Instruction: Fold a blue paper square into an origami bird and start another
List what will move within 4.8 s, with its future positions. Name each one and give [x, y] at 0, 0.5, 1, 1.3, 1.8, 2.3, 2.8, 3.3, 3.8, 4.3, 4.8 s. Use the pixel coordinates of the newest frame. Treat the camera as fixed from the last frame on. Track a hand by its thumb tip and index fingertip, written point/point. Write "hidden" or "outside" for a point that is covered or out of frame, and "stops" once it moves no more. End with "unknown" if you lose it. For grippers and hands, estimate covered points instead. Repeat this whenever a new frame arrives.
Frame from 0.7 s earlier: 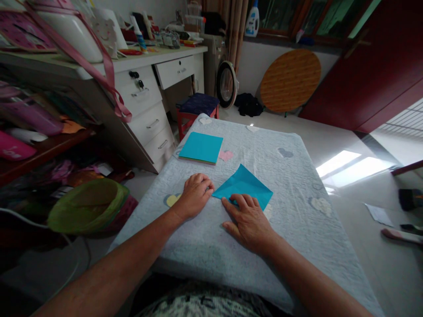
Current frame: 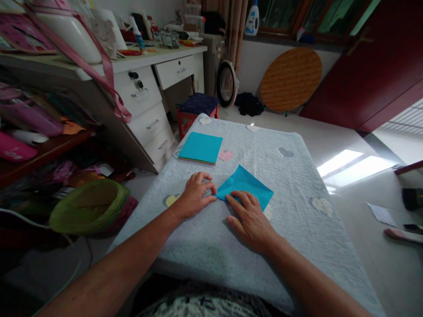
left hand: [214, 198]/[215, 195] [216, 196]/[215, 197] [214, 192]/[213, 193] [213, 194]/[213, 194] [213, 191]/[211, 193] [211, 187]/[210, 189] [231, 237]/[234, 208] [231, 236]/[229, 201] [230, 235]/[228, 201] [229, 233]/[226, 199] [224, 219]/[214, 194]
right hand: [226, 217]/[224, 198] [226, 216]/[223, 198] [245, 199]/[246, 191] [244, 198]/[245, 198] stops

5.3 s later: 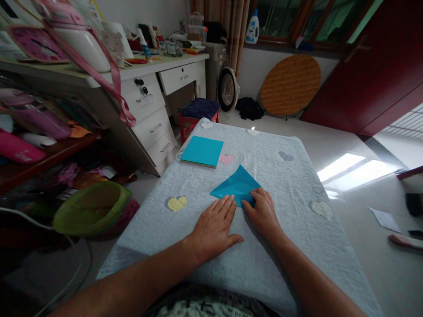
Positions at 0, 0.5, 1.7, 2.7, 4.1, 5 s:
left hand: [245, 240]/[237, 204] [222, 222]/[216, 193] [237, 230]/[235, 204] [219, 219]/[217, 199] [217, 192]/[223, 196] [217, 195]/[224, 197]
right hand: [245, 200]/[246, 203] [245, 201]/[246, 203] [243, 211]/[236, 206] [262, 229]/[258, 220] [258, 210]/[250, 205] [250, 214]/[242, 207]

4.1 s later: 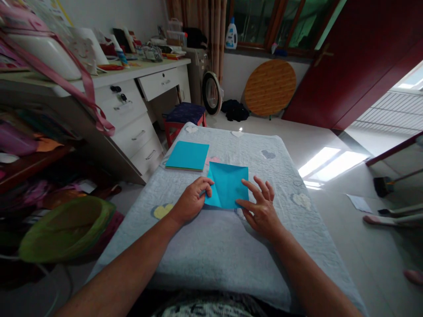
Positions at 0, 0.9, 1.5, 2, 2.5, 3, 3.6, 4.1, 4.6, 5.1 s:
blue origami paper sheet: [227, 186] [227, 192] [226, 192] [227, 189] [224, 186] [227, 190] [230, 198] [230, 193] [232, 190] [232, 189]
left hand: [203, 195]/[209, 198] [203, 198]/[211, 199] [198, 198]/[209, 196] [203, 194]/[211, 182] [202, 186]/[205, 177] [206, 188]/[207, 175] [204, 194]/[215, 185] [208, 197]/[210, 198] [211, 202]/[215, 202] [209, 200]/[209, 200]
right hand: [244, 207]/[236, 204] [236, 212]/[229, 207] [239, 214]/[229, 207] [233, 214]/[229, 211] [241, 205]/[237, 190] [249, 199]/[246, 186] [247, 207]/[236, 195] [241, 210]/[232, 208] [233, 211]/[229, 212] [238, 202]/[240, 208]

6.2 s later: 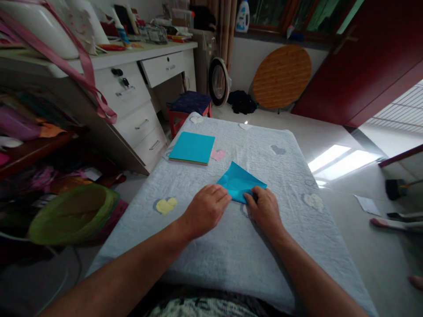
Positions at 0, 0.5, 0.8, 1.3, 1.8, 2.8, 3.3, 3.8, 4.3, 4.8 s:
left hand: [227, 202]/[230, 199] [235, 221]/[236, 204] [235, 222]/[237, 204] [235, 221]/[236, 201] [235, 221]/[236, 201] [235, 220]/[235, 201] [234, 220]/[231, 201] [215, 219]/[212, 197] [215, 214]/[217, 198] [211, 193]/[212, 194]
right hand: [247, 193]/[250, 200] [250, 194]/[252, 200] [249, 194]/[252, 200] [250, 193]/[252, 200] [251, 193]/[254, 200] [249, 196]/[244, 197] [233, 208]/[229, 202] [233, 210]/[229, 201] [228, 214]/[225, 201] [228, 216]/[225, 201]

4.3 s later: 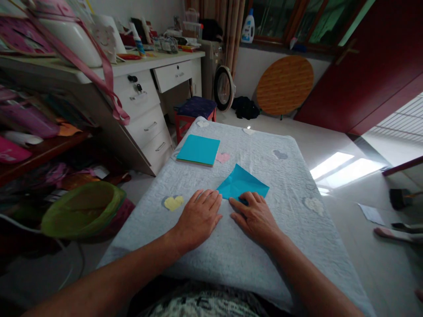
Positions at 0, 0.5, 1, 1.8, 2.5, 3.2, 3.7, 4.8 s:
left hand: [220, 213]/[221, 197] [215, 193]/[217, 194] [213, 192]/[214, 195] [209, 190]/[212, 188] [218, 200]/[224, 197] [217, 214]/[220, 202] [228, 189]/[230, 179] [229, 177]/[227, 162]
right hand: [232, 213]/[229, 201] [231, 215]/[229, 201] [230, 216]/[227, 200] [217, 222]/[215, 197] [224, 229]/[226, 203] [254, 233]/[256, 210] [257, 204]/[261, 188] [259, 197]/[255, 190]

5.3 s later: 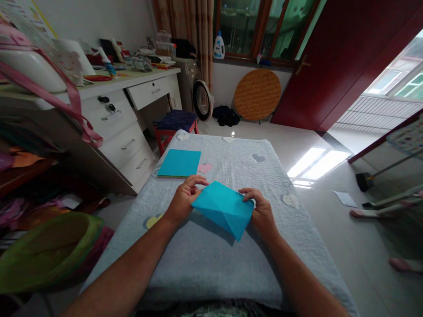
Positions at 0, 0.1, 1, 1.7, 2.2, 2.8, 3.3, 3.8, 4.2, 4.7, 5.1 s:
blue origami paper sheet: [225, 208] [228, 204] [219, 201] [219, 208] stops
left hand: [206, 193]/[209, 187] [210, 201]/[214, 189] [205, 208]/[222, 202] [202, 216]/[217, 215] [194, 213]/[201, 215] [209, 206]/[208, 202] [207, 205]/[214, 200] stops
right hand: [242, 203]/[244, 203] [250, 201]/[248, 203] [234, 216]/[222, 199] [234, 222]/[220, 208] [235, 222]/[232, 224] [233, 205]/[232, 204] [232, 206]/[229, 205] stops

